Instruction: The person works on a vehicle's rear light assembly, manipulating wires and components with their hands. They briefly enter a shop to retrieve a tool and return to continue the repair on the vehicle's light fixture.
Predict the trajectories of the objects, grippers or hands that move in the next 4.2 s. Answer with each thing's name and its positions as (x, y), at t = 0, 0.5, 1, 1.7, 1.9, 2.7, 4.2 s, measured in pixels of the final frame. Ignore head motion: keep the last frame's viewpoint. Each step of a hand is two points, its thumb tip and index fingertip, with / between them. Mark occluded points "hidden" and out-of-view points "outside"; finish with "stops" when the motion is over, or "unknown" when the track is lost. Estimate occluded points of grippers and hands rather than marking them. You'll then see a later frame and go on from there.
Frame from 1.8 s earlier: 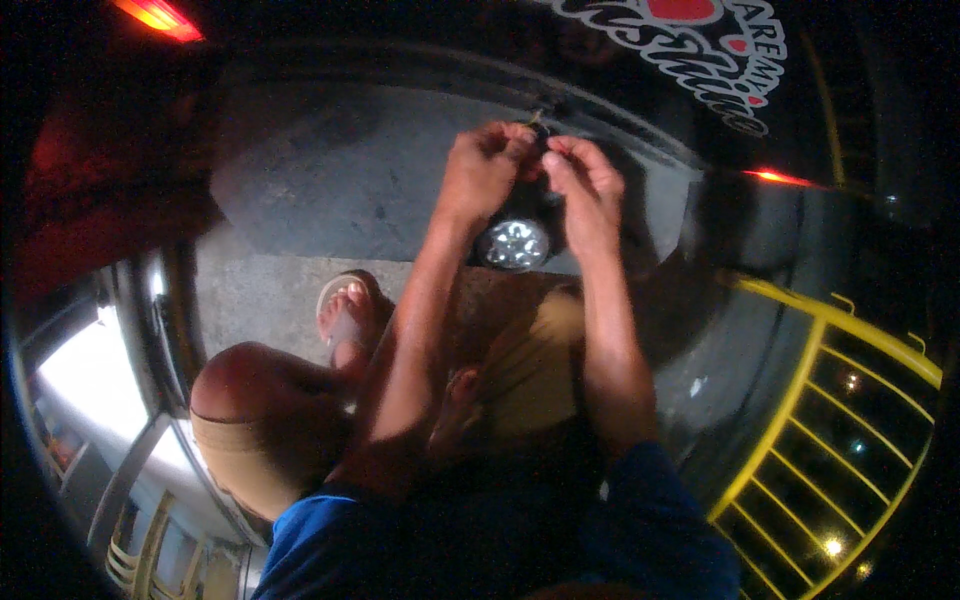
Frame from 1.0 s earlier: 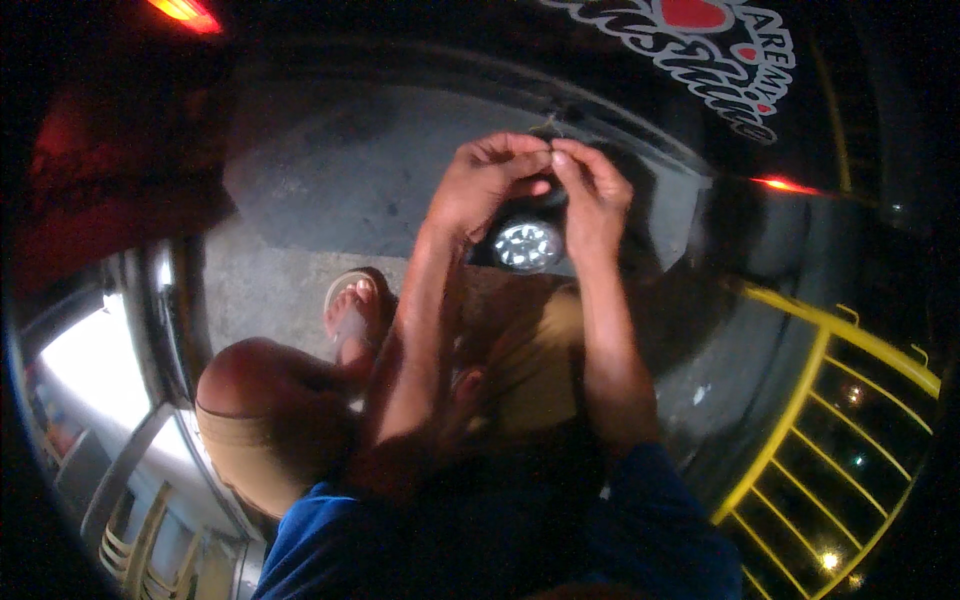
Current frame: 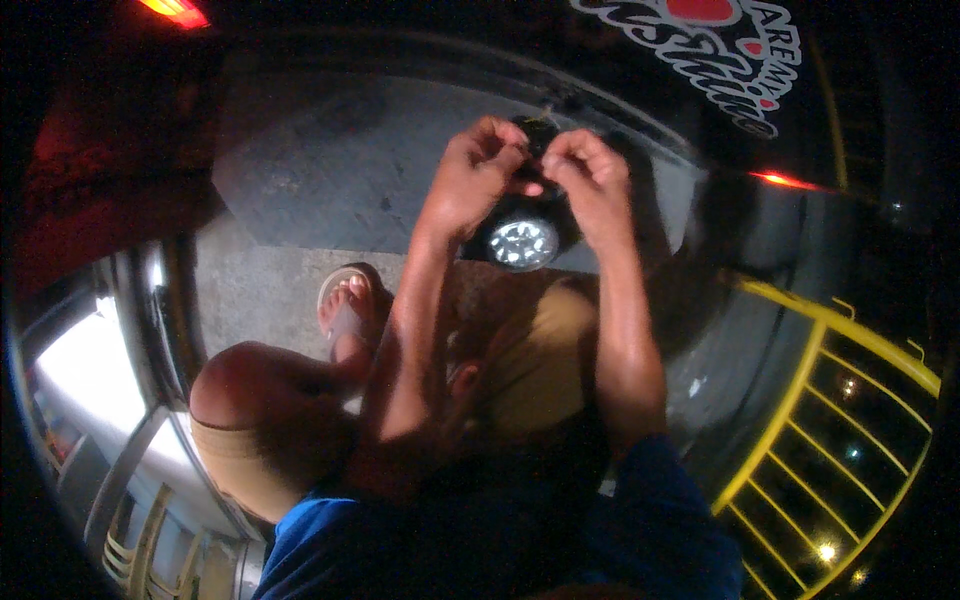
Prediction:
left hand: (526, 145)/(527, 144) (525, 144)/(523, 143) (521, 136)/(521, 133) (518, 138)/(513, 133) (520, 136)/(514, 129) (514, 132)/(495, 116) (532, 142)/(533, 139)
right hand: (542, 159)/(542, 145) (552, 152)/(545, 151) (562, 137)/(555, 137) (549, 132)/(540, 134) (548, 126)/(544, 122) (554, 132)/(543, 125) (544, 152)/(547, 140)

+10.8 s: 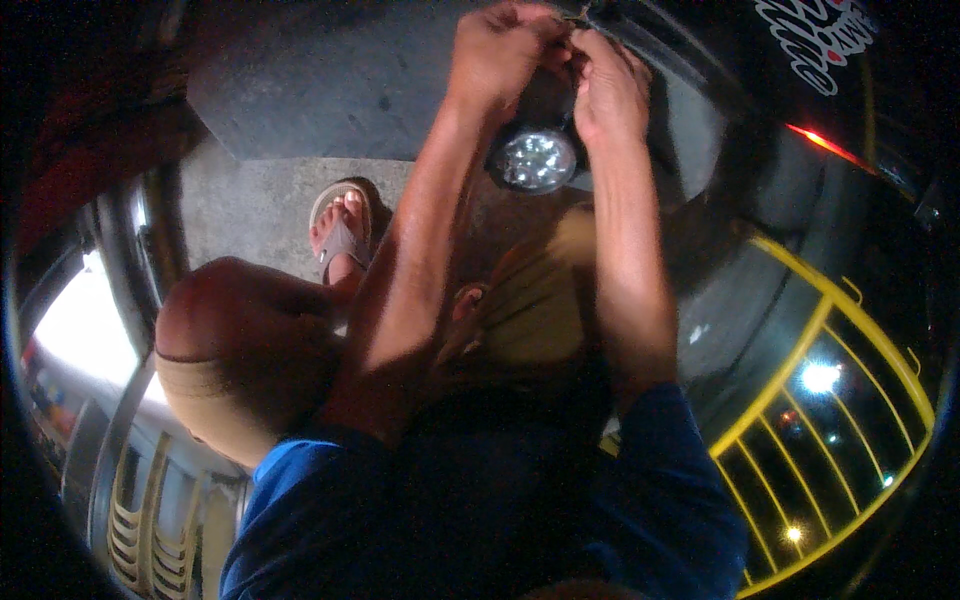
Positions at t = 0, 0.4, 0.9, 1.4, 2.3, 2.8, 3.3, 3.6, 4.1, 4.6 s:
round LED lamp with black cable: (535, 159) (537, 164) (531, 158) (532, 161) (535, 166) (538, 171) (538, 170) (537, 173) (538, 172) (548, 179)
left hand: (550, 20)/(558, 24) (550, 25)/(556, 28) (547, 25)/(549, 24) (558, 29)/(550, 19) (570, 27)/(578, 41) (566, 27)/(576, 40) (573, 29)/(578, 42) (571, 30)/(577, 43) (583, 39)/(582, 42) (591, 37)/(597, 45)
right hand: (575, 34)/(577, 24) (573, 38)/(572, 28) (575, 39)/(574, 37) (592, 43)/(595, 41) (598, 40)/(601, 36) (620, 45)/(621, 42) (603, 38)/(597, 37) (615, 47)/(607, 47) (610, 37)/(601, 36) (610, 41)/(604, 39)

